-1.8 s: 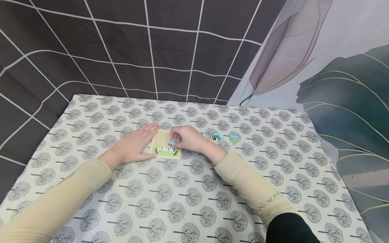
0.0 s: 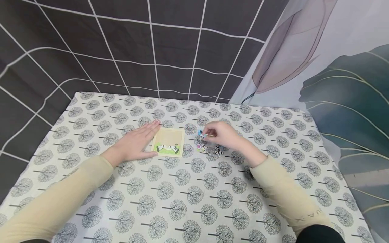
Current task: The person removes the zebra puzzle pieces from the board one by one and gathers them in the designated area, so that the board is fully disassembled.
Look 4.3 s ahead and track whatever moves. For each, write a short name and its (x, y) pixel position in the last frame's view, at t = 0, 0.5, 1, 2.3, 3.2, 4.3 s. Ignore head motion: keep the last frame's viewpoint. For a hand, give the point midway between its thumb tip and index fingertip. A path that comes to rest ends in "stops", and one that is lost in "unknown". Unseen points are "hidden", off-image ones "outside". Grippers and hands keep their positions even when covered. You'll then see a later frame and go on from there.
blue puzzle piece with zebra stripes: (205, 136) (232, 143) (237, 152) stops
right hand: (206, 139) (235, 146) (240, 154) (237, 148) (189, 143) (160, 145)

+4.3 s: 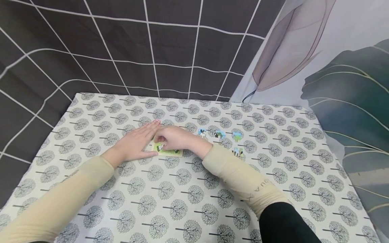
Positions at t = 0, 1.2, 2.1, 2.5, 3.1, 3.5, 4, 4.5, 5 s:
green corner puzzle piece with black hoof: (159, 147) (158, 147) (188, 153) (200, 163) stops
right hand: (160, 145) (159, 144) (191, 150) (203, 160) (203, 160) (199, 152) (185, 144) (171, 145) (168, 148)

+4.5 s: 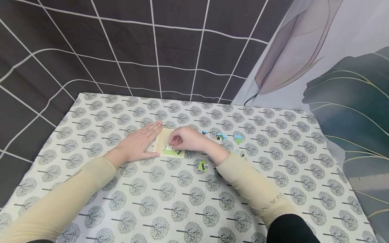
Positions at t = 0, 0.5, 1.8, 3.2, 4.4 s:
green edge puzzle piece with white zebra legs: (170, 151) (169, 150) (168, 150) (221, 167) (222, 168)
right hand: (173, 147) (170, 149) (170, 148) (223, 166) (206, 156)

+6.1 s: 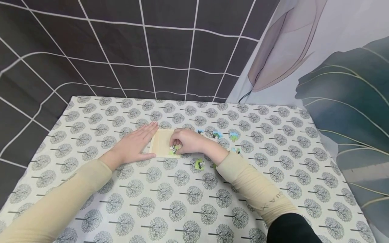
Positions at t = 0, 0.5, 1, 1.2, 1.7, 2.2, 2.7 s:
green corner puzzle piece with striped leg: (174, 149) (173, 151) (192, 149) (202, 150) (228, 160) (238, 167) (237, 167)
right hand: (175, 151) (174, 149) (193, 145) (205, 147) (233, 157) (240, 165) (238, 164)

